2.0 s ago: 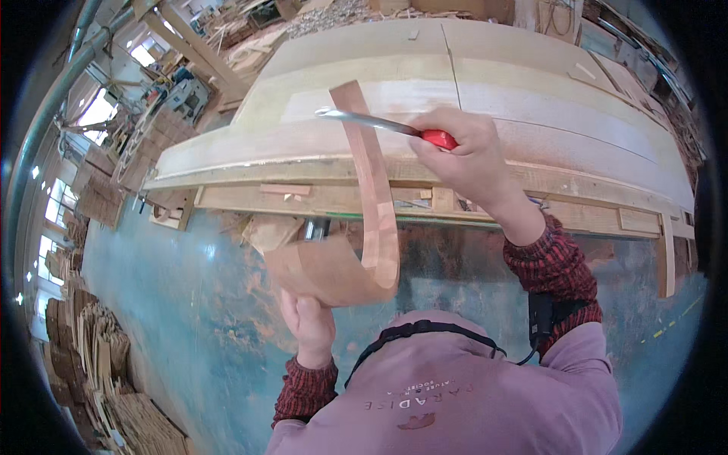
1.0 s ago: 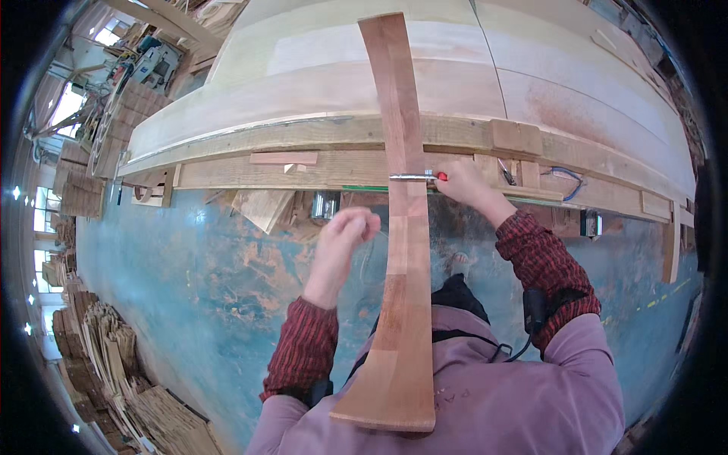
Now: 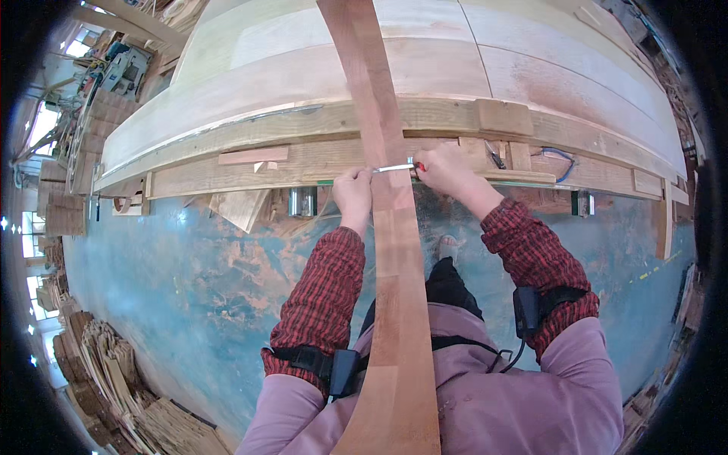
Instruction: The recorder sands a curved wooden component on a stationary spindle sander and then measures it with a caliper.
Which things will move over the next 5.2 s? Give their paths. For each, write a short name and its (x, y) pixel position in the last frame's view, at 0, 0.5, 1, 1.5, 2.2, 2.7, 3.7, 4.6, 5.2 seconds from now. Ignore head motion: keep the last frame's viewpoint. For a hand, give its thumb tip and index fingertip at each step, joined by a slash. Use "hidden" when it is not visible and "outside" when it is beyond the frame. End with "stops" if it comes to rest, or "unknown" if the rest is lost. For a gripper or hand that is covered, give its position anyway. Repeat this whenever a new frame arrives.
curved wooden component: (395, 216) (395, 215) (396, 216) (396, 215) (396, 215) (397, 214) (373, 224) (402, 192) (393, 205)
red-handled metal scraper: (404, 167) (405, 166) (405, 166) (405, 167) (405, 166) (402, 170) (515, 240) (510, 299) (451, 219)
left hand: (368, 169)/(367, 172) (369, 171)/(367, 175) (368, 170)/(366, 173) (368, 169)/(367, 174) (368, 169)/(367, 174) (375, 193)/(377, 197) (371, 202)/(364, 191) (386, 205)/(395, 192) (351, 204)/(386, 194)
right hand: (421, 166)/(423, 166) (424, 166)/(426, 166) (422, 168)/(424, 167) (423, 168)/(422, 164) (424, 167)/(425, 167) (421, 170)/(419, 168) (514, 244)/(511, 244) (513, 289)/(512, 291) (470, 229)/(472, 220)

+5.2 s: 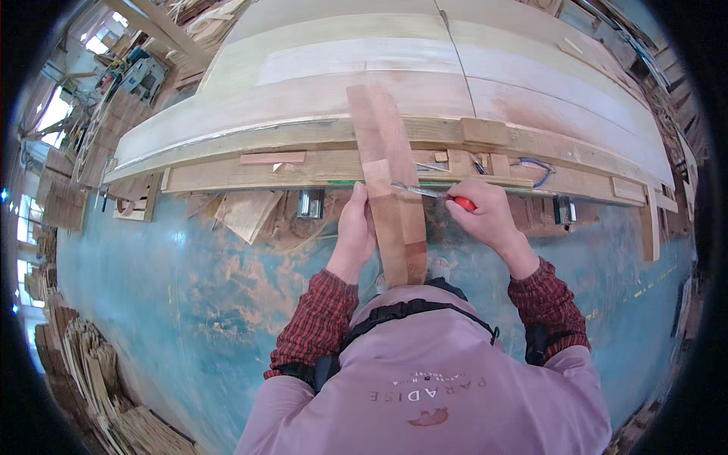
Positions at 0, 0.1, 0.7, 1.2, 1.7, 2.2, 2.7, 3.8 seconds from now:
curved wooden component: (392, 188) (393, 186) (387, 186) (384, 185) (383, 187) (383, 187) (381, 186) (379, 181)
red-handled metal scraper: (438, 195) (424, 192) (406, 184) (405, 184) (405, 184) (404, 185) (403, 184) (400, 178)
left hand: (359, 183)/(387, 180) (352, 184)/(386, 181) (353, 186)/(376, 183) (358, 186)/(375, 183) (354, 187)/(372, 184) (353, 187)/(372, 184) (351, 187)/(369, 184) (349, 182)/(366, 179)
right hand: (453, 202)/(455, 196) (444, 198)/(446, 192) (426, 185)/(426, 179) (425, 184)/(427, 182) (426, 184)/(432, 184) (426, 185)/(433, 185) (424, 184)/(430, 185) (421, 178)/(424, 176)

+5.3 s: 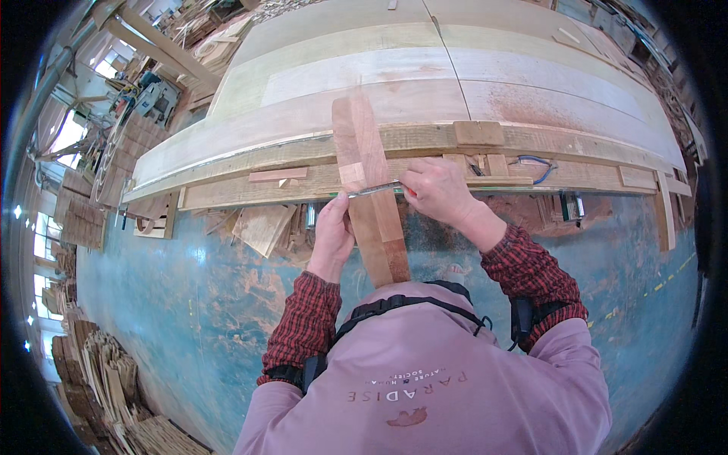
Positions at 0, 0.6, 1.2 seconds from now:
red-handled metal scraper: (387, 187) (386, 186) (406, 192)
right hand: (409, 186)/(415, 186) (410, 187)/(412, 184) (409, 201)/(412, 192)

